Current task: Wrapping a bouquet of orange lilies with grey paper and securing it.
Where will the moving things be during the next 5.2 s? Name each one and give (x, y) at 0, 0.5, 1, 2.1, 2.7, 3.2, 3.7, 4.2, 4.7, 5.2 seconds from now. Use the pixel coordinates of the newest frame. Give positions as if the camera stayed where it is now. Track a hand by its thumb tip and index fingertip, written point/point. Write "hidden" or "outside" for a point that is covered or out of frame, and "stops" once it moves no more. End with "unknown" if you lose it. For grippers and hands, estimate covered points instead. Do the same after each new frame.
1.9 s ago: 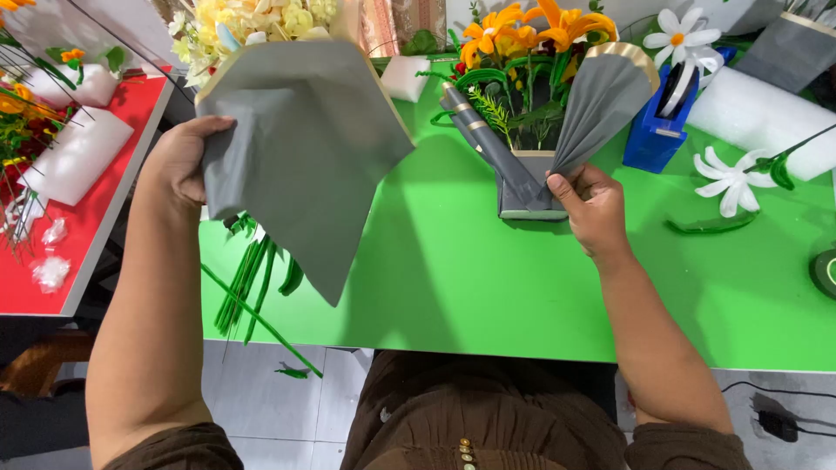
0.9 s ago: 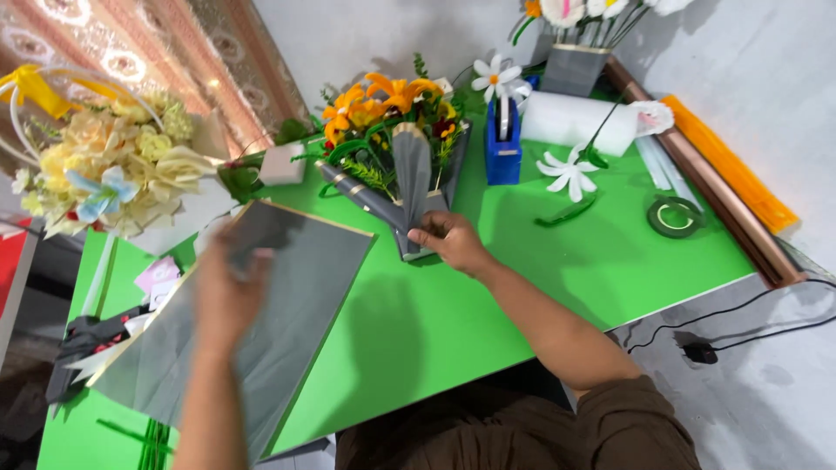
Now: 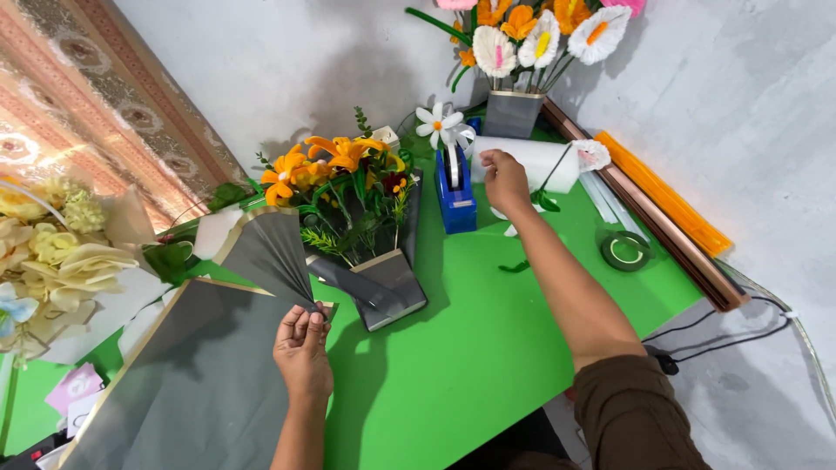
small pleated grey paper: (274, 255) (278, 255) (278, 256) (262, 275) (222, 283) (247, 286) (291, 278) (285, 272) (304, 268) (260, 303)
blue-handled cutting pliers: hidden hidden (466, 137) (498, 281) (501, 311) (473, 312) (374, 345) (380, 345) (380, 348) (383, 355)
white ribbon: (464, 134) (464, 134) (464, 124) (439, 208) stops
left hand: (316, 318)/(300, 312) (317, 313)/(304, 307) (319, 314)/(305, 305) (327, 318)/(287, 315) (304, 320)/(289, 307) (326, 320)/(302, 306) (342, 324)/(322, 305) (338, 325)/(313, 312) (339, 324)/(334, 317) (345, 327)/(341, 311)
right hand: (493, 166)/(482, 155) (483, 158)/(481, 159) (482, 134)/(486, 139) (544, 254)/(537, 262) (514, 308)/(512, 288) (483, 343)/(475, 297) (395, 344)/(361, 346) (399, 346)/(368, 347) (402, 340)/(369, 355) (401, 355)/(370, 358)

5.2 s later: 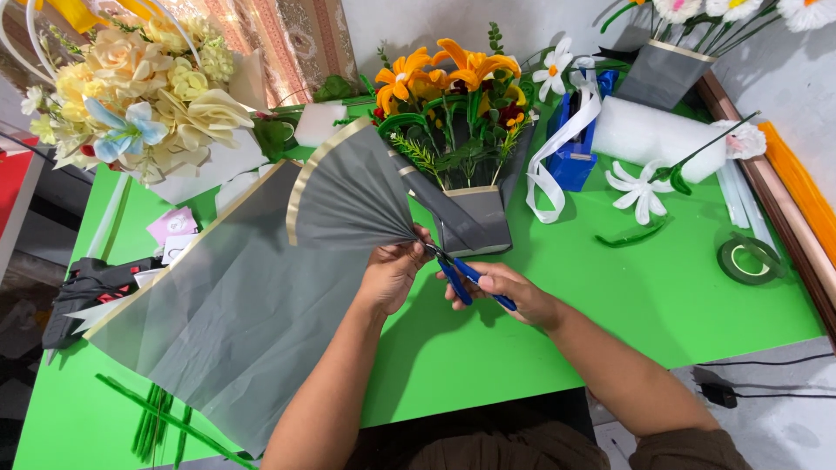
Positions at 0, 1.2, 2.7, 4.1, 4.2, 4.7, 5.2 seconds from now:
small pleated grey paper: (350, 196) (354, 210) (344, 202) (397, 228) (425, 210) (396, 188) (406, 186)
blue-handled cutting pliers: (462, 277) (464, 274) (507, 243) (553, 253) stops
left hand: (423, 243)/(422, 227) (425, 243)/(426, 236) (420, 237)/(418, 230) (436, 245)/(428, 234) (444, 253)/(432, 246) (421, 237)/(422, 252) (422, 233)/(427, 214)
right hand: (484, 281)/(446, 277) (477, 277)/(449, 273) (506, 255)/(496, 223) (438, 244)/(438, 241) (442, 248)/(446, 244) (432, 260)/(431, 250) (441, 249)/(443, 251)

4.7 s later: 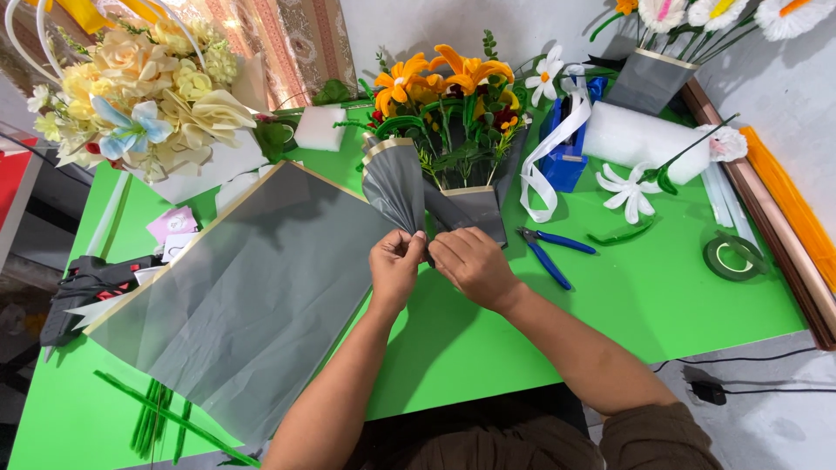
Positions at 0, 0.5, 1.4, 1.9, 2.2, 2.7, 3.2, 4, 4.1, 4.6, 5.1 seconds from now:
small pleated grey paper: (396, 187) (406, 184) (398, 201) (388, 208) (392, 203) (394, 207) (397, 214) (356, 209) (350, 209) (372, 195) (361, 195)
left hand: (420, 234)/(421, 250) (421, 230)/(426, 212) (437, 253)/(434, 224) (431, 251)/(425, 228) (433, 242)/(425, 224) (442, 246)/(437, 222) (432, 245)/(427, 238) (405, 222)/(373, 217) (397, 215)/(368, 210) (393, 227)/(374, 205) (374, 236)/(367, 211)
right hand: (431, 255)/(431, 246) (440, 244)/(442, 247) (447, 246)/(451, 248) (445, 245)/(450, 247) (445, 248)/(449, 249) (444, 248)/(445, 250) (444, 250)/(446, 253) (440, 273)/(446, 273) (444, 269)/(449, 269) (510, 241)/(526, 245) (547, 253)/(565, 236)

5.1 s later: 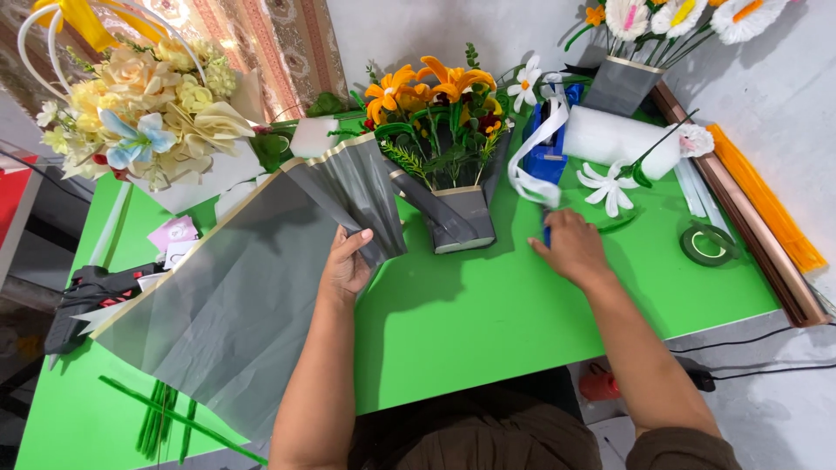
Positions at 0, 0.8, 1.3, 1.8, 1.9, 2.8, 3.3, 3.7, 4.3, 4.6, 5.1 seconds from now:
small pleated grey paper: (353, 196) (448, 227) (447, 282) (435, 320) (442, 323) (442, 310) stops
left hand: (366, 233)/(359, 211) (445, 281)/(435, 232) (389, 261)/(392, 257) (358, 316)/(386, 306) (415, 340)/(438, 319) (416, 349)/(439, 344) (423, 357)/(418, 359) (415, 352)/(415, 336) (435, 364)/(435, 337) (434, 363)/(435, 347) (434, 360)/(433, 353)
right hand: (531, 245)/(547, 229) (462, 232)/(469, 223) (510, 268)/(492, 263) (472, 360)/(446, 349) (470, 372)/(441, 359) (465, 371)/(446, 361) (471, 352)/(474, 352) (480, 336)/(457, 324) (468, 351)/(459, 329) (462, 353)/(455, 333) (461, 349)/(457, 346)

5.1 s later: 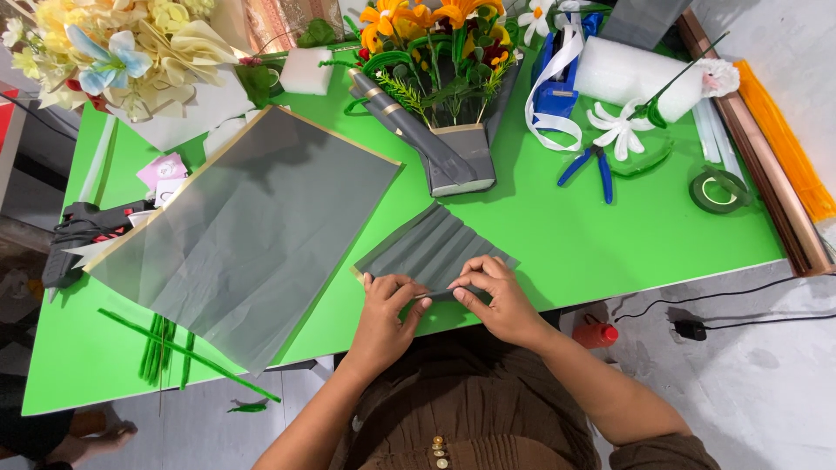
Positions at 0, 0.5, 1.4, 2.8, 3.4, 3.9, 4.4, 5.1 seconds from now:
left hand: (428, 302)/(427, 296) (432, 297)/(434, 290) (430, 300)/(430, 286) (421, 291)/(415, 276) (421, 289)/(412, 266) (415, 275)/(406, 263) (390, 284)/(388, 235) (424, 272)/(391, 222)
right hand: (455, 292)/(451, 289) (443, 303)/(441, 280) (443, 302)/(443, 285) (447, 280)/(448, 270) (447, 275)/(453, 267) (446, 264)/(451, 259) (448, 263)/(448, 253) (468, 248)/(456, 246)

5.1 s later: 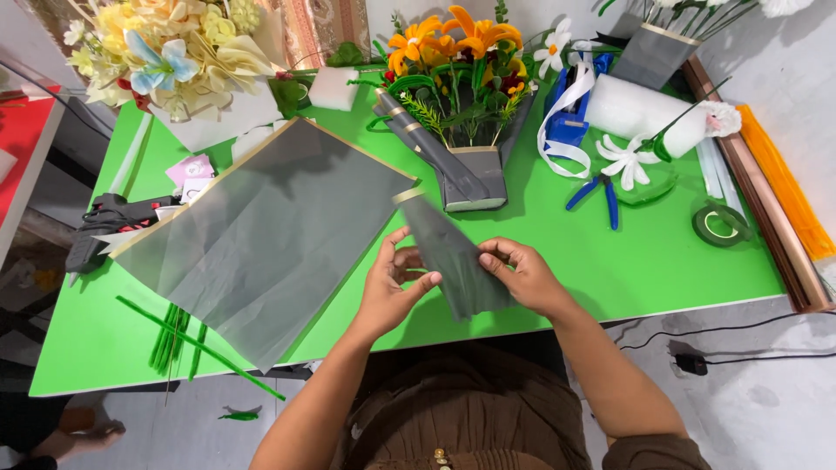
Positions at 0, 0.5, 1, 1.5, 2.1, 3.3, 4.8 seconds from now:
small pleated grey paper: (452, 258) (419, 255) (449, 266) (449, 268) (450, 265) (451, 268) (443, 286)
left hand: (439, 278)/(409, 229) (415, 258)/(373, 215) (423, 305)/(419, 276) (427, 316)/(424, 283) (394, 295)/(402, 285) (436, 319)/(431, 320) (450, 330)/(439, 332)
right hand: (482, 257)/(470, 255) (440, 319)/(454, 254) (493, 284)/(483, 287) (463, 344)/(454, 324) (472, 315)/(461, 311) (476, 319)/(467, 316) (475, 276)/(480, 247)

